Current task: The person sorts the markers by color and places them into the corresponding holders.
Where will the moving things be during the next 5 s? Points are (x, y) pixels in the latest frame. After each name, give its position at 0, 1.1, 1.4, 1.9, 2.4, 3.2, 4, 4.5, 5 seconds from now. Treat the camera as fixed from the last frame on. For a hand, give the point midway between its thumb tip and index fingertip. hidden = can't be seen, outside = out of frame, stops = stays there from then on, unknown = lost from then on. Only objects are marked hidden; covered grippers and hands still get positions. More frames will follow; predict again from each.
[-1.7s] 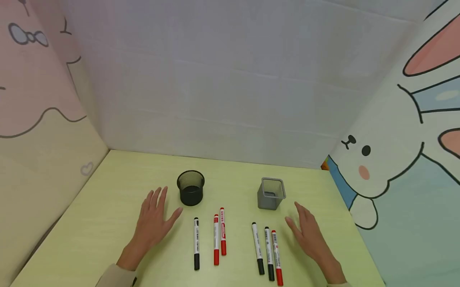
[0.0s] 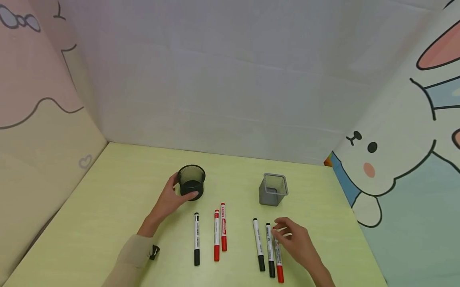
red-capped white marker: (278, 254) (278, 254) (279, 254) (280, 254) (280, 253) (278, 246) (271, 236) (263, 224) (257, 213)
right hand: (272, 227) (273, 237) (274, 239) (274, 242) (276, 240) (275, 233) (270, 222) (263, 212) (258, 203)

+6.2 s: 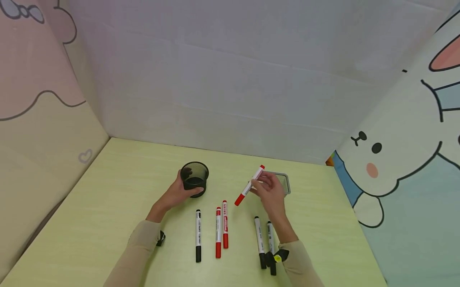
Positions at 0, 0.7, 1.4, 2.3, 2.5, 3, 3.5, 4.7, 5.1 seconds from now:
red-capped white marker: (249, 186) (242, 174) (233, 161) (210, 157) (206, 160) (194, 168) (190, 174) (188, 178) (189, 174)
right hand: (254, 177) (246, 167) (238, 155) (214, 151) (208, 154) (193, 163) (185, 171) (184, 177) (188, 179)

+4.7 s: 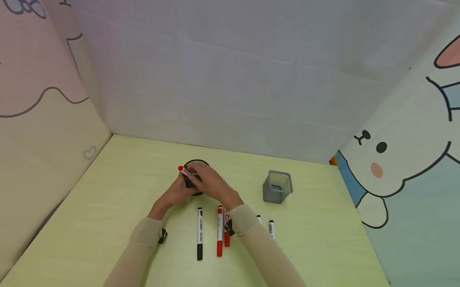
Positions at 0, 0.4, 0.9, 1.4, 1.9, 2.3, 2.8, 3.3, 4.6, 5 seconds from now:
red-capped marker with red lettering: (227, 222) (227, 222) (227, 222) (227, 222) (227, 222) (227, 222) (227, 222) (227, 222) (234, 221) (236, 217)
right hand: (186, 174) (190, 176) (201, 173) (211, 174) (222, 182) (226, 194) (228, 203) (227, 213) (231, 215) (234, 210)

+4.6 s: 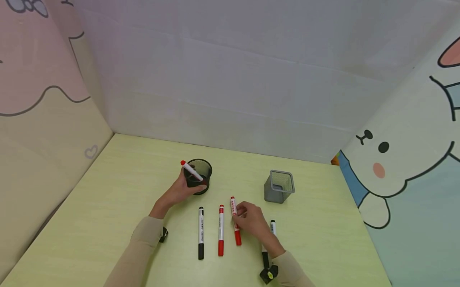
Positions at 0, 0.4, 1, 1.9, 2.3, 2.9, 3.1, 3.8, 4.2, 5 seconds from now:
red-capped marker with red lettering: (236, 221) (237, 217) (236, 208) (229, 187) (228, 177) (226, 164) (224, 160) (216, 156) (207, 162) (195, 170)
right hand: (232, 215) (236, 210) (235, 200) (229, 180) (228, 171) (228, 159) (226, 155) (216, 152) (205, 158) (191, 169)

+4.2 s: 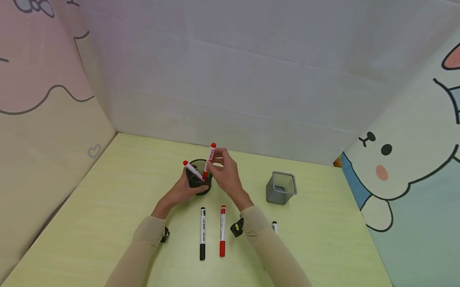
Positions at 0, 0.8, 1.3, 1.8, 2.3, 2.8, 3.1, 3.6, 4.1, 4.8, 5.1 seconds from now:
red-capped marker with red lettering: (209, 162) (197, 170) (195, 173) stops
right hand: (208, 158) (194, 169) (192, 174) (192, 176) (195, 175) (204, 175) (212, 176) (226, 183) (232, 195) (228, 211) (225, 218)

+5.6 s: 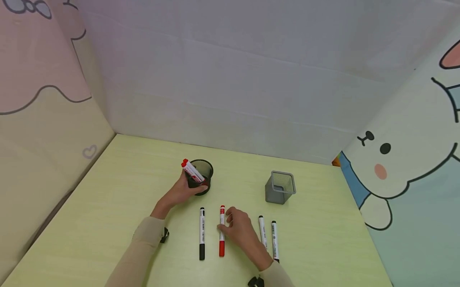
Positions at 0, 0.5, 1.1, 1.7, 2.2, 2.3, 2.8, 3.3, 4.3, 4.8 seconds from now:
red-capped white marker with red band: (222, 231) (226, 229) (229, 211) (231, 192) (229, 181) (229, 179) (229, 169) (226, 162) (211, 160) (205, 164)
right hand: (220, 223) (223, 220) (227, 203) (231, 184) (232, 174) (232, 172) (232, 163) (230, 157) (210, 155) (202, 160)

